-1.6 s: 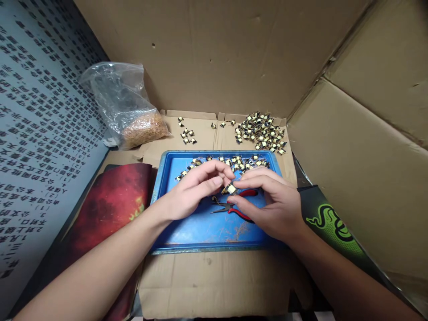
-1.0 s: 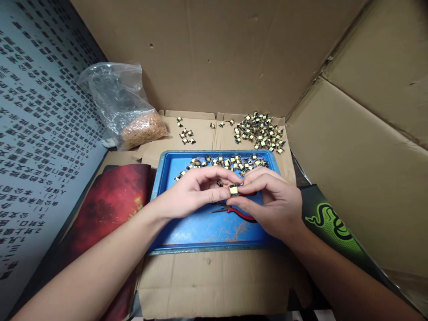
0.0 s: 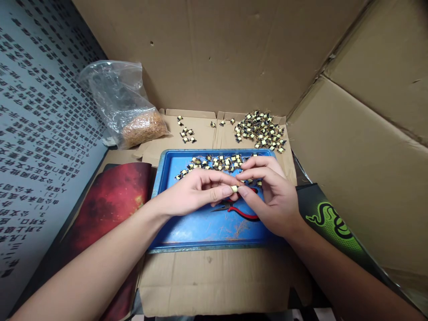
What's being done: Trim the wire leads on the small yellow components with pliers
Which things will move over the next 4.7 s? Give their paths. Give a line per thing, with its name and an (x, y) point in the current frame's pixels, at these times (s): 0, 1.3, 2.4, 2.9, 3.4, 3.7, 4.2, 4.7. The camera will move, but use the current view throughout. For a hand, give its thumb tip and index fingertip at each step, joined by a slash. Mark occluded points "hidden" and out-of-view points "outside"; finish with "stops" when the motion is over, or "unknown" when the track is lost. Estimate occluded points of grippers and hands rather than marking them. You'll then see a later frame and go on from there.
small yellow component with wire leads: (235, 189) (231, 180) (227, 182) (224, 178) (227, 185) (226, 178) (228, 185) (227, 184)
left hand: (236, 192)/(245, 191) (233, 178)/(239, 181) (229, 184)/(218, 194) (226, 178)/(222, 189) (235, 190)/(225, 198) (231, 179)/(223, 192) (235, 190)/(216, 197) (233, 191)/(215, 195)
right hand: (241, 186)/(237, 179) (241, 181)/(240, 184) (236, 185)/(239, 193) (246, 173)/(242, 182) (239, 178)/(239, 184) (245, 181)/(244, 185) (242, 184)/(241, 183) (236, 185)/(238, 192)

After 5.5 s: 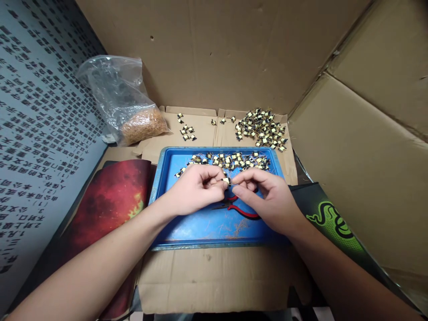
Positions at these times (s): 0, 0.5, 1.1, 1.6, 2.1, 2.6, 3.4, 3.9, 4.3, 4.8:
small yellow component with wire leads: (227, 181) (230, 183) (232, 188) (232, 191) (230, 189) (233, 190) (234, 185) stops
left hand: (227, 190)/(212, 193) (231, 187)/(220, 198) (235, 191)/(226, 203) (231, 191)/(218, 201) (225, 192)/(213, 198) (236, 186)/(223, 205) (237, 187)/(225, 202) (237, 187)/(223, 202) stops
right hand: (232, 188)/(232, 186) (238, 184)/(242, 191) (235, 187)/(239, 194) (240, 190)/(243, 199) (236, 195)/(237, 199) (240, 192)/(242, 201) (238, 185)/(237, 185) (235, 191)/(238, 190) (235, 191)/(240, 192) (237, 194)/(236, 197)

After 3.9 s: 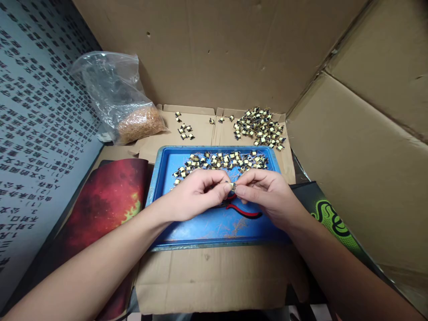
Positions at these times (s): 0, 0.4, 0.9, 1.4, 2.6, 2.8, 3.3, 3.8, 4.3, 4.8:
left hand: (235, 186)/(221, 202) (235, 187)/(221, 201) (232, 186)/(221, 199) (231, 194)/(212, 203) (237, 194)/(222, 205) (235, 191)/(215, 202) (236, 188)/(212, 197) (234, 187)/(213, 193) (230, 184)/(216, 197) (231, 177)/(222, 192)
right hand: (233, 191)/(236, 189) (233, 190)/(238, 191) (236, 193)/(234, 196) (235, 190)/(228, 184) (238, 188)/(236, 190) (240, 190)/(239, 193) (233, 197)/(236, 187) (237, 189)/(238, 196) (237, 187)/(241, 194) (239, 184)/(239, 181)

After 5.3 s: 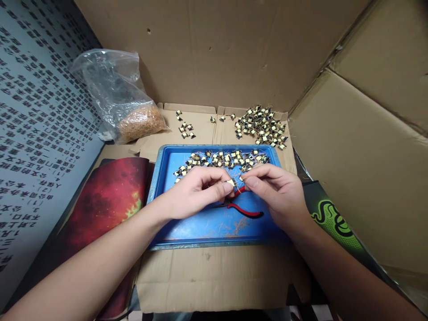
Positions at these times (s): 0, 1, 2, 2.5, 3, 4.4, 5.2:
left hand: (238, 187)/(230, 199) (238, 184)/(219, 195) (236, 192)/(220, 199) (236, 190)/(219, 201) (230, 193)/(216, 199) (241, 189)/(224, 200) (238, 190)/(225, 206)
right hand: (242, 181)/(242, 179) (247, 182)/(245, 184) (235, 186)/(234, 187) (240, 182)/(244, 190) (236, 191)/(234, 188) (243, 183)/(245, 190) (245, 189)/(244, 191)

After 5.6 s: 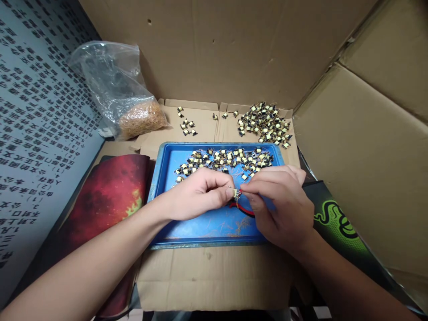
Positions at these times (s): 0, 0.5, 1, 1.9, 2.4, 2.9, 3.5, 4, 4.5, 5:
left hand: (243, 196)/(221, 205) (241, 197)/(223, 206) (231, 208)/(212, 207) (239, 198)/(226, 209) (232, 197)/(220, 204) (231, 195)/(215, 199) (240, 190)/(225, 204) (230, 204)/(216, 206) (237, 193)/(222, 200) (242, 198)/(223, 203)
right hand: (249, 192)/(243, 190) (247, 193)/(244, 194) (244, 194)/(235, 195) (239, 194)/(238, 193) (240, 193)/(237, 184) (237, 190)/(239, 194) (240, 184)/(241, 192) (244, 195)/(240, 197) (235, 190)/(235, 190) (239, 190)/(237, 193)

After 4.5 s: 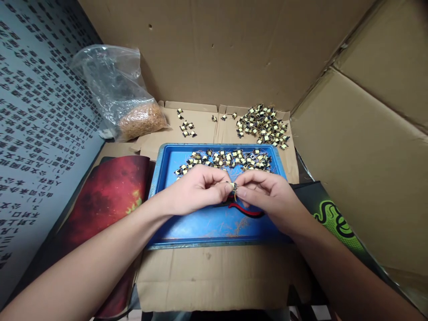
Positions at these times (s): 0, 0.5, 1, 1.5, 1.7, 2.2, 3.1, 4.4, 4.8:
small yellow component with wire leads: (233, 186) (235, 190) (231, 181) (233, 191) (225, 178) (228, 166) (235, 179) (232, 179) (221, 164)
red-handled pliers: (233, 204) (233, 204) (233, 204) (233, 204) (233, 204) (233, 202) (259, 174) (268, 173) (249, 175)
left hand: (235, 193)/(221, 200) (241, 198)/(222, 203) (233, 189)/(212, 196) (222, 205)/(210, 202) (229, 184)/(216, 197) (230, 176)/(234, 170) (236, 186)/(246, 173) (235, 182)/(237, 190) (225, 165)/(228, 171)
right hand: (234, 190)/(234, 190) (237, 190)/(236, 193) (229, 204)/(226, 178) (235, 178)/(238, 186) (254, 162)/(251, 166) (236, 209)/(233, 200) (239, 177)/(238, 183) (247, 173)/(247, 180) (248, 184)/(237, 170)

